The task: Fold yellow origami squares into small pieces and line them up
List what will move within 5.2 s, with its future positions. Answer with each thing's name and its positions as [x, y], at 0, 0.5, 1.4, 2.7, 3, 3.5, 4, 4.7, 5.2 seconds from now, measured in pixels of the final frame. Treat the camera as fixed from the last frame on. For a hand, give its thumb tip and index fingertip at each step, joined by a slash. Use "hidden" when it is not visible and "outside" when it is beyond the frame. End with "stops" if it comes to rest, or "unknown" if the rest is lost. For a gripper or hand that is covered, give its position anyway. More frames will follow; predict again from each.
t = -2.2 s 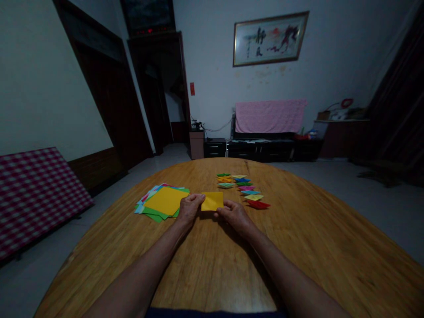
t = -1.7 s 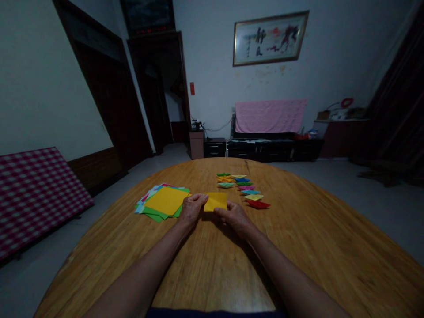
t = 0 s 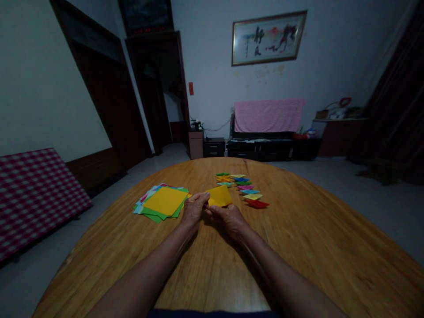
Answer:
folded yellow origami paper: [219, 197] [215, 198] [215, 206] [215, 215] stops
left hand: [210, 194]/[209, 200] [207, 193]/[206, 200] [212, 199]/[211, 204] [208, 207]/[207, 211] [208, 211]/[212, 209] [211, 218]/[214, 207] [210, 218]/[214, 207] [209, 215]/[213, 205] [208, 206]/[213, 201]
right hand: [210, 207]/[209, 205] [217, 206]/[218, 201] [221, 200]/[218, 200] [219, 215]/[215, 217] [220, 215]/[215, 217] [215, 218]/[215, 217] [225, 216]/[218, 216] [217, 216]/[218, 212] [217, 216]/[218, 213]

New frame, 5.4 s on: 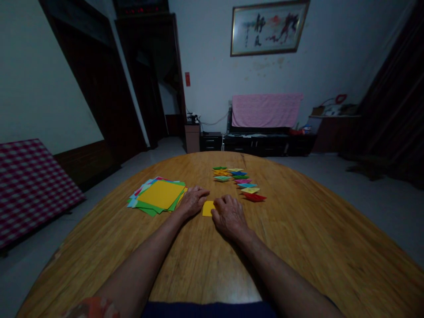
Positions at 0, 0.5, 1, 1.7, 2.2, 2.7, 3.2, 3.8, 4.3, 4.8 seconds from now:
folded yellow origami paper: [209, 208] [211, 207] [212, 209] [212, 210] [212, 209] [211, 199] [211, 200] [212, 195] [209, 186] [212, 195]
left hand: [205, 197]/[209, 193] [203, 195]/[207, 196] [205, 203]/[206, 203] [203, 206]/[205, 203] [202, 202]/[204, 204] [208, 191]/[208, 191] [209, 192]/[209, 196] [209, 193]/[212, 194] [200, 183]/[200, 186] [204, 189]/[203, 187]
right hand: [214, 209]/[215, 205] [215, 209]/[217, 204] [214, 210]/[218, 204] [214, 216]/[218, 205] [214, 214]/[217, 203] [221, 196]/[218, 200] [220, 197]/[217, 201] [219, 199]/[215, 186] [222, 201]/[215, 197] [224, 195]/[221, 189]

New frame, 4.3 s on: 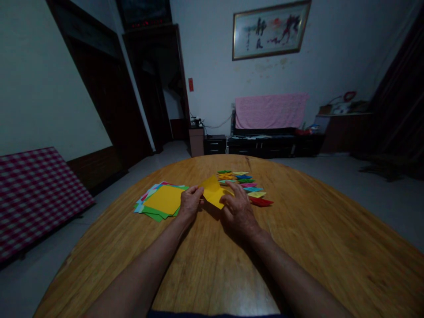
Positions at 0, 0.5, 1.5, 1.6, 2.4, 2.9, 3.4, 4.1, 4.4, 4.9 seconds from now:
folded yellow origami paper: [214, 192] [217, 200] [214, 203] [214, 207] [223, 212] [225, 223] [228, 223] [227, 224] [226, 220] [226, 219]
left hand: [205, 189]/[205, 191] [209, 194]/[209, 192] [207, 194]/[205, 187] [210, 196]/[208, 188] [221, 202]/[218, 191] [221, 211]/[223, 208] [220, 214]/[228, 210] [220, 219]/[224, 219] [219, 215]/[222, 216] [219, 215]/[222, 215]
right hand: [228, 206]/[220, 203] [230, 200]/[226, 194] [226, 207]/[223, 196] [227, 204]/[227, 192] [227, 202]/[227, 207] [227, 210]/[228, 214] [228, 209]/[230, 213] [233, 215]/[230, 212] [230, 211]/[228, 213] [230, 210]/[228, 213]

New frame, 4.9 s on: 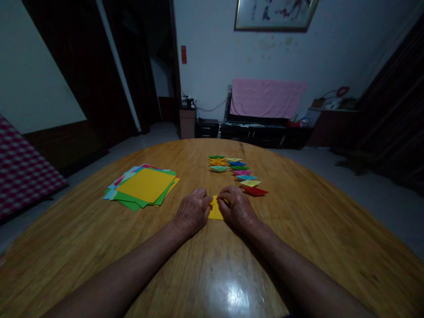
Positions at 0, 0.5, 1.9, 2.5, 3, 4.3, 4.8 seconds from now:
folded yellow origami paper: [215, 208] [215, 208] [214, 209] [215, 210] [214, 210] [208, 211] [207, 210]
left hand: [207, 204]/[211, 204] [207, 204]/[213, 205] [205, 207]/[213, 207] [205, 209]/[213, 209] [204, 210]/[210, 212] [197, 215]/[203, 219] unknown

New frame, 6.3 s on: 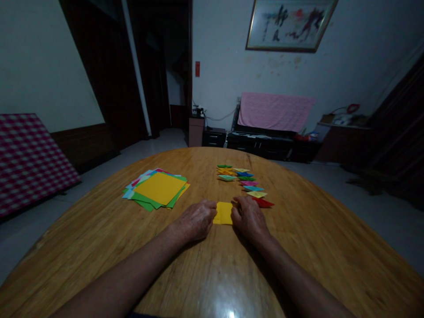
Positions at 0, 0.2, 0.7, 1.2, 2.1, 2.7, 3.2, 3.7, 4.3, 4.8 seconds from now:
left hand: [213, 218]/[215, 222] [212, 218]/[215, 221] [211, 218]/[214, 220] [211, 218]/[215, 220] [213, 217]/[218, 219] [212, 218]/[221, 216] [211, 216]/[220, 215] [211, 215]/[222, 214] [212, 215]/[220, 215] [212, 214]/[217, 216]
right hand: [236, 208]/[234, 199] [235, 204]/[233, 195] [230, 204]/[233, 199] [232, 201]/[235, 191] [227, 206]/[231, 193] [229, 206]/[225, 205] [229, 205]/[226, 204] [230, 210]/[224, 208] [229, 212]/[223, 212] [228, 214]/[222, 214]

